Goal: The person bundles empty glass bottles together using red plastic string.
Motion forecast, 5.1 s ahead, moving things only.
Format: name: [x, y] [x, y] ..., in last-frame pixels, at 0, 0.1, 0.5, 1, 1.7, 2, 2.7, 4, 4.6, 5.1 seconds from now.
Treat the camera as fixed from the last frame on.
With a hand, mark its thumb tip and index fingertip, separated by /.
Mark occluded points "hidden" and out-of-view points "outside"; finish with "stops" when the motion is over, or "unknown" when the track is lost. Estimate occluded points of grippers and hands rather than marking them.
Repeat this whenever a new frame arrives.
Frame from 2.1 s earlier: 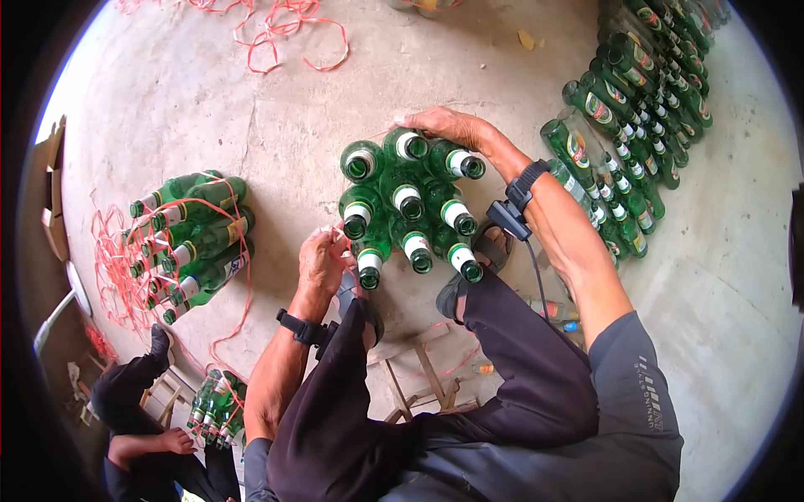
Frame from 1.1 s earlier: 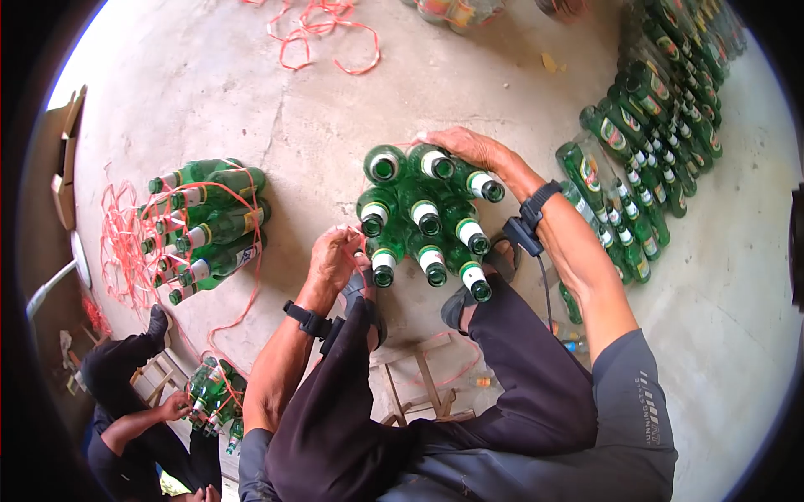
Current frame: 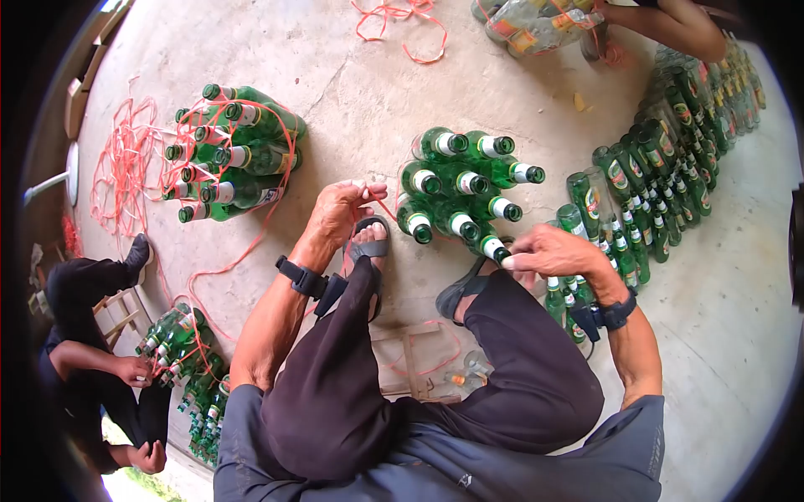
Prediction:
red plastic string: [384, 208] [384, 211] [392, 222] [414, 249] [410, 226] [411, 228] [419, 232] stops
left hand: [362, 180]/[364, 192] [373, 189]/[379, 194] [389, 220]/[398, 222] [411, 258]/[413, 251] [407, 229]/[410, 234] [409, 228]/[411, 220] [414, 237]/[412, 226] [412, 235]/[419, 229] [413, 236]/[420, 229] [410, 245]/[419, 236]
right hand: [508, 264]/[521, 277] [494, 269]/[518, 265] [453, 239]/[467, 261] [418, 235]/[418, 244] [421, 213]/[414, 224] [423, 235]/[418, 241] [453, 254]/[451, 242] [439, 248]/[448, 240] [444, 245]/[451, 241] [428, 231]/[425, 225]

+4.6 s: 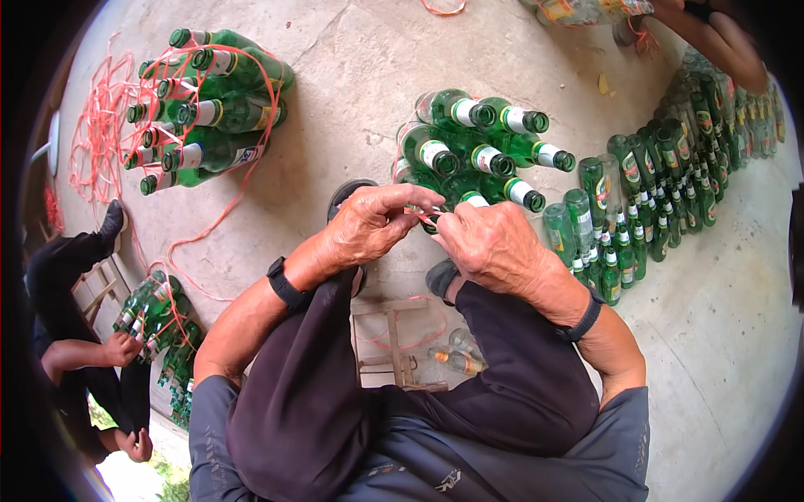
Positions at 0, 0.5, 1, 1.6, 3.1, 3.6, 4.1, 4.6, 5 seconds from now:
red plastic string: [426, 217] [422, 218] [431, 225] [416, 216] [404, 196] [401, 203] [415, 231] [413, 227] [427, 229]
left hand: [415, 217]/[424, 211] [410, 230]/[424, 220] [399, 249]/[424, 237] [385, 238]/[412, 223] [390, 186]/[395, 194] [371, 177]/[372, 193] [416, 237]/[398, 259] [412, 227]/[407, 240] [430, 230]/[413, 247]
right hand: [453, 234]/[462, 230] [437, 219]/[433, 210] [451, 225]/[446, 213] [456, 214]/[460, 211] [431, 234]/[434, 209] [430, 234]/[435, 211] [428, 236]/[439, 219] [427, 233]/[437, 216] [437, 236]/[445, 219]

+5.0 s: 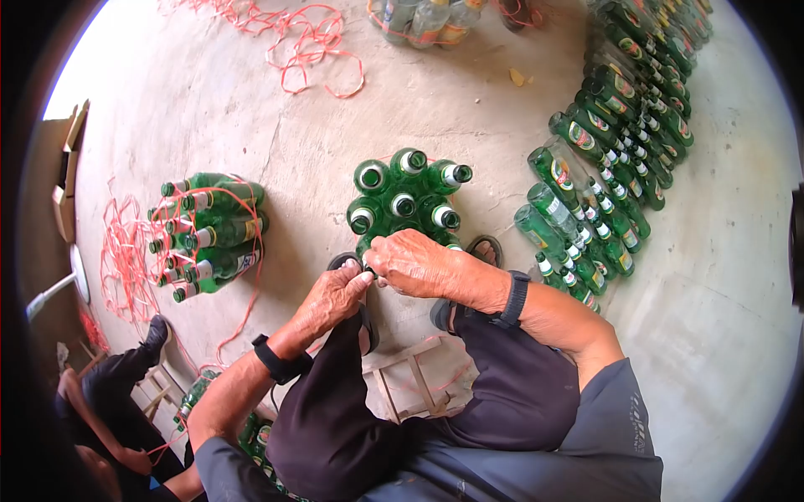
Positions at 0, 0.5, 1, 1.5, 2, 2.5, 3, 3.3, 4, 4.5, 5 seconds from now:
red plastic string: [372, 274] [283, 303] [366, 270] stops
green glass beer bottle: [568, 285] [568, 285] [568, 285] [566, 291] [579, 297] [608, 478] [469, 390] [479, 360] [387, 312] [366, 341] [351, 345]
right hand: [382, 277]/[382, 262] [557, 223]/[549, 222] [564, 283]/[570, 278] [539, 279]/[542, 273] [563, 279]/[569, 269] [624, 298]/[633, 262] [493, 250]/[498, 223] [539, 222]/[530, 208] [421, 243]/[422, 215] [399, 271]/[401, 244] [409, 267]/[420, 260]

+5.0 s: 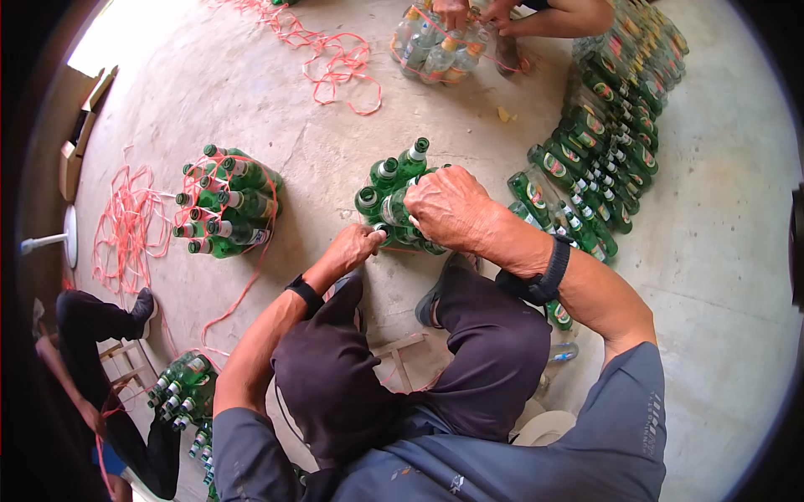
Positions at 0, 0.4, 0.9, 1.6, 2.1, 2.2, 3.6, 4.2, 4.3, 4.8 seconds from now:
red plastic string: [378, 240] [378, 239] [379, 240] [380, 240] [375, 239] [375, 239] [315, 249] stops
green glass beer bottle: [400, 207] [391, 207] [398, 207] [400, 209] [405, 203] [406, 202] [417, 193] [406, 207] stops
left hand: [383, 231]/[372, 251] [384, 233]/[372, 250] [383, 235]/[372, 251] [385, 234]/[374, 251] [378, 230]/[372, 243] [378, 231]/[373, 242] [400, 230]/[362, 240] [397, 235]/[361, 243] stops
right hand: [420, 212]/[428, 209] [406, 210]/[410, 208] [433, 217]/[439, 210] [422, 212]/[427, 206] [422, 216]/[423, 187] [417, 211]/[432, 187] [410, 214]/[406, 177] [400, 233]/[410, 188] [400, 231]/[411, 190] [405, 238]/[407, 185]

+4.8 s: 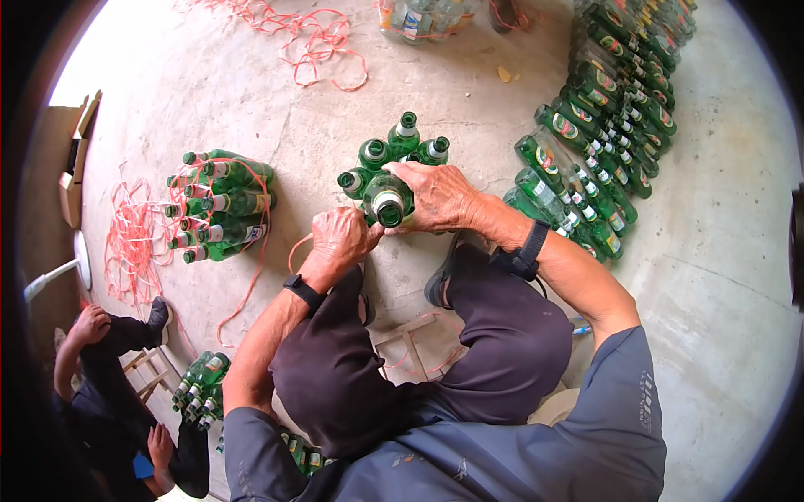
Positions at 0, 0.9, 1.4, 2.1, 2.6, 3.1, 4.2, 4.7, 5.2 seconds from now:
green glass beer bottle: [388, 201] [379, 198] [379, 198] [379, 198] [369, 190] [406, 205] stops
right hand: [393, 227]/[390, 166] [406, 229]/[417, 224] [409, 239]/[418, 232] [408, 238]/[418, 232] [369, 200]/[361, 174] [406, 224]/[401, 196] [425, 283]/[428, 267] [398, 264]/[405, 251] [401, 256]/[406, 242]

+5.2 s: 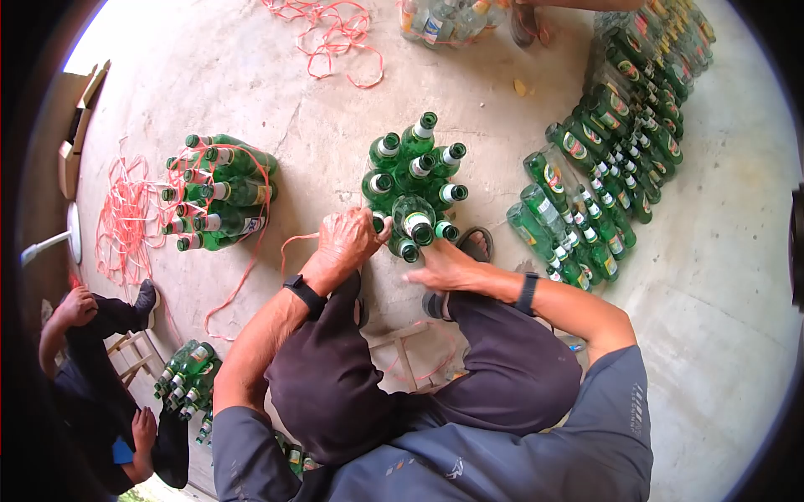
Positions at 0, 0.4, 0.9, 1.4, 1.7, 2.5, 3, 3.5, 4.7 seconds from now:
red plastic string: [297, 238] [297, 237] [295, 238] [296, 238] [296, 242] [363, 237] [362, 234] [359, 228] [389, 256]
bundle of green glass bottles: [412, 191] [411, 190] [410, 192] [410, 192] [411, 190] [407, 198] [417, 211] stops
left hand: [389, 223]/[361, 230] [389, 223]/[362, 231] [390, 227]/[361, 233] [392, 227]/[362, 233] [390, 230]/[361, 232] [354, 244]/[350, 250] [341, 245]/[337, 244] [334, 228]/[331, 224] [404, 276]/[402, 276]
right hand: [405, 265]/[411, 251] [415, 242]/[427, 224] [419, 234]/[425, 224] [420, 220]/[418, 211] [408, 218]/[415, 209] [420, 209]/[432, 209] [494, 325]/[483, 293] [459, 297]/[453, 292] [408, 261]/[410, 269]

